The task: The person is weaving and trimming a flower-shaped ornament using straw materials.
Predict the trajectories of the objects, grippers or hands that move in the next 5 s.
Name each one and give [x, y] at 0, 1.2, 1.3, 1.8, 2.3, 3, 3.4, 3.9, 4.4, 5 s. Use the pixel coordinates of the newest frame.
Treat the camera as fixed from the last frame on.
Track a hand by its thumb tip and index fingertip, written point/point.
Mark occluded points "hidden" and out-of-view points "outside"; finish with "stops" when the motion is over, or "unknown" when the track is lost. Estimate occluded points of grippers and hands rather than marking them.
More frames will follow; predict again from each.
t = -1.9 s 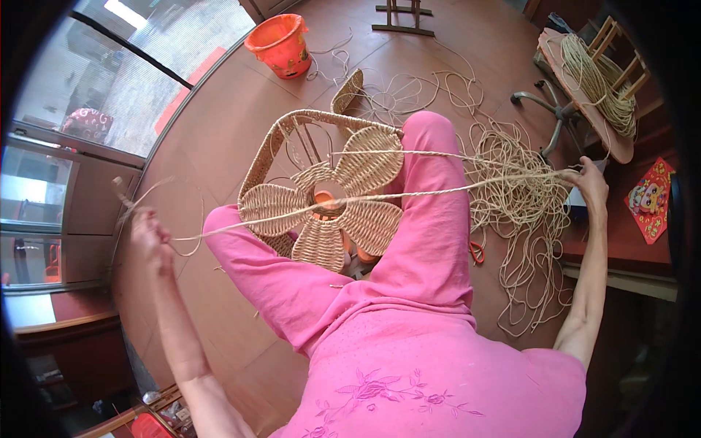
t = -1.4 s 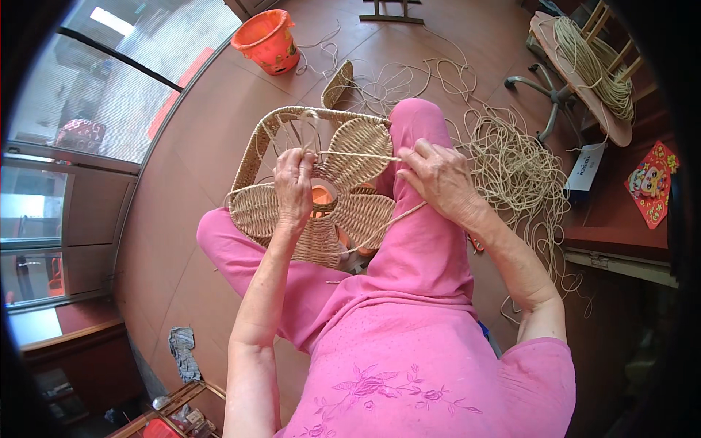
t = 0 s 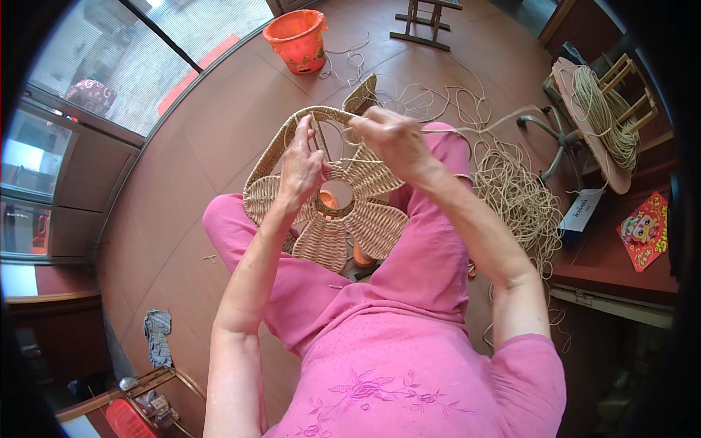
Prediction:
long straw weaving cord: [422, 130] [249, 180] [226, 190] [275, 259] [203, 257] [181, 260] [236, 249] [277, 273] [294, 259] [293, 263]
left hand: [319, 153]/[306, 115] [194, 208]/[188, 190] [111, 262]/[105, 252] [275, 294]/[292, 301] [106, 358]/[115, 359] [104, 327]/[101, 332] [271, 264]/[279, 267] [284, 156]/[283, 129] [292, 159]/[270, 118] [284, 157]/[265, 114]
right hand: [363, 130]/[358, 127] [283, 173]/[277, 155] [280, 181]/[276, 168] outside/[269, 432] [252, 221]/[263, 218] [331, 181]/[321, 155] [275, 312]/[237, 260] [317, 140]/[326, 141] [313, 147]/[322, 149] [305, 153]/[313, 152]

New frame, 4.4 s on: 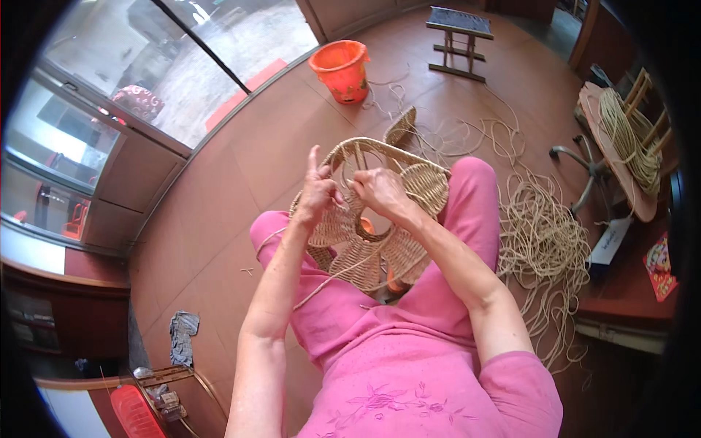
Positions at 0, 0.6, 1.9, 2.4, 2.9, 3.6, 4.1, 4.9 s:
long straw weaving cord: [329, 279] [328, 283] [326, 280] [337, 235] [321, 229] [318, 284] [348, 212] [475, 196]
left hand: [334, 187]/[315, 147] [327, 185]/[311, 143] [192, 324]/[184, 307] [291, 230]/[289, 225] [303, 236]/[304, 221] [317, 174]/[312, 174] [352, 173]/[353, 170] [364, 243]/[363, 228]
right hand: [354, 177]/[362, 180] [347, 183]/[353, 182] [479, 175]/[470, 174] [355, 229]/[356, 222] [322, 246]/[318, 266] [344, 181]/[355, 178] [390, 161]/[385, 175] [624, 212]/[622, 202]

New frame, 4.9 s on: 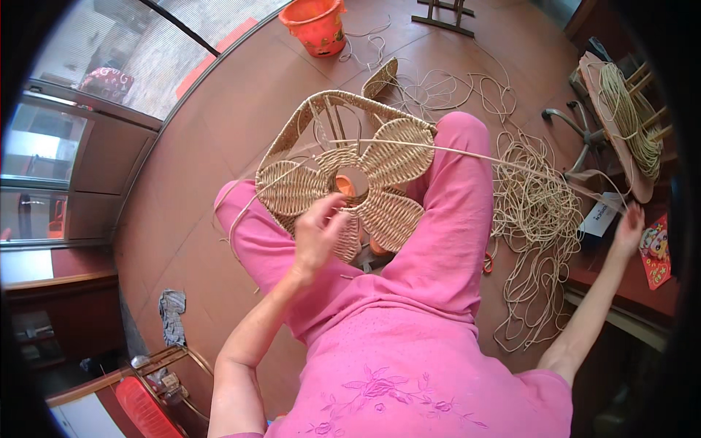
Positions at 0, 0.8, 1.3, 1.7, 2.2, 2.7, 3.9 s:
long straw weaving cord: [460, 152] [448, 152] [394, 152] [452, 152] [418, 161] [441, 156] [307, 139]
left hand: [340, 208]/[337, 191] [301, 164]/[308, 152] [292, 163]/[296, 147] [302, 166]/[304, 150] [318, 170]/[314, 151] [370, 172]/[359, 142] [104, 86]/[193, 27]
right hand: [621, 186]/[619, 176] [602, 203]/[604, 203] [451, 162]/[459, 165] [600, 220]/[605, 213] [460, 173]/[472, 183] [473, 172]/[480, 175] [363, 148]/[349, 108]

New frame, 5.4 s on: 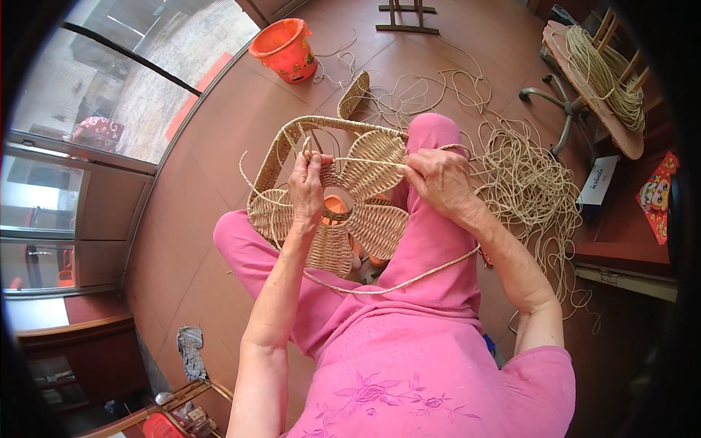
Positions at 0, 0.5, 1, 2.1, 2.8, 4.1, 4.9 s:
long straw weaving cord: [372, 163] [363, 150] [412, 133] [248, 191] [192, 261] [276, 182] [294, 207]
left hand: [314, 154]/[323, 157] [325, 163]/[340, 150] [309, 151]/[295, 123] [213, 206]/[204, 183] [154, 322]/[156, 317] [263, 178]/[275, 183] [289, 202]/[284, 204]
right hand: [403, 168]/[414, 169] [356, 178]/[345, 160] [343, 148]/[348, 144] [277, 177]/[272, 165] [264, 332]/[247, 321] [288, 174]/[292, 169] [307, 207]/[293, 183]

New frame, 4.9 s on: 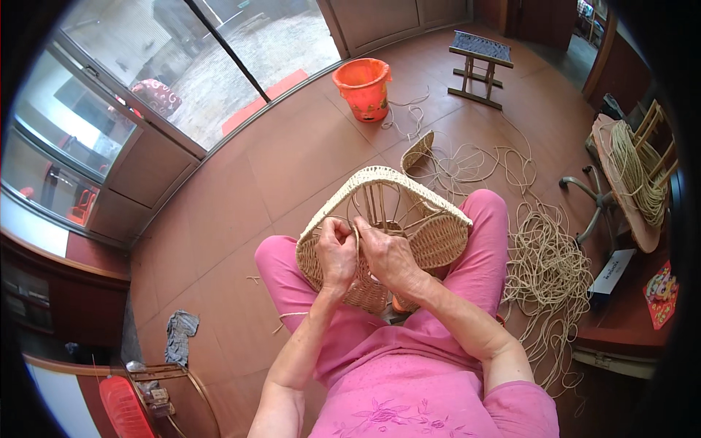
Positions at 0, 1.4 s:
long straw weaving cord: [355, 235] [261, 299]
left hand: [350, 229]/[345, 229] [114, 381]/[121, 378]
right hand: [367, 239]/[362, 214] [386, 238]/[383, 235]

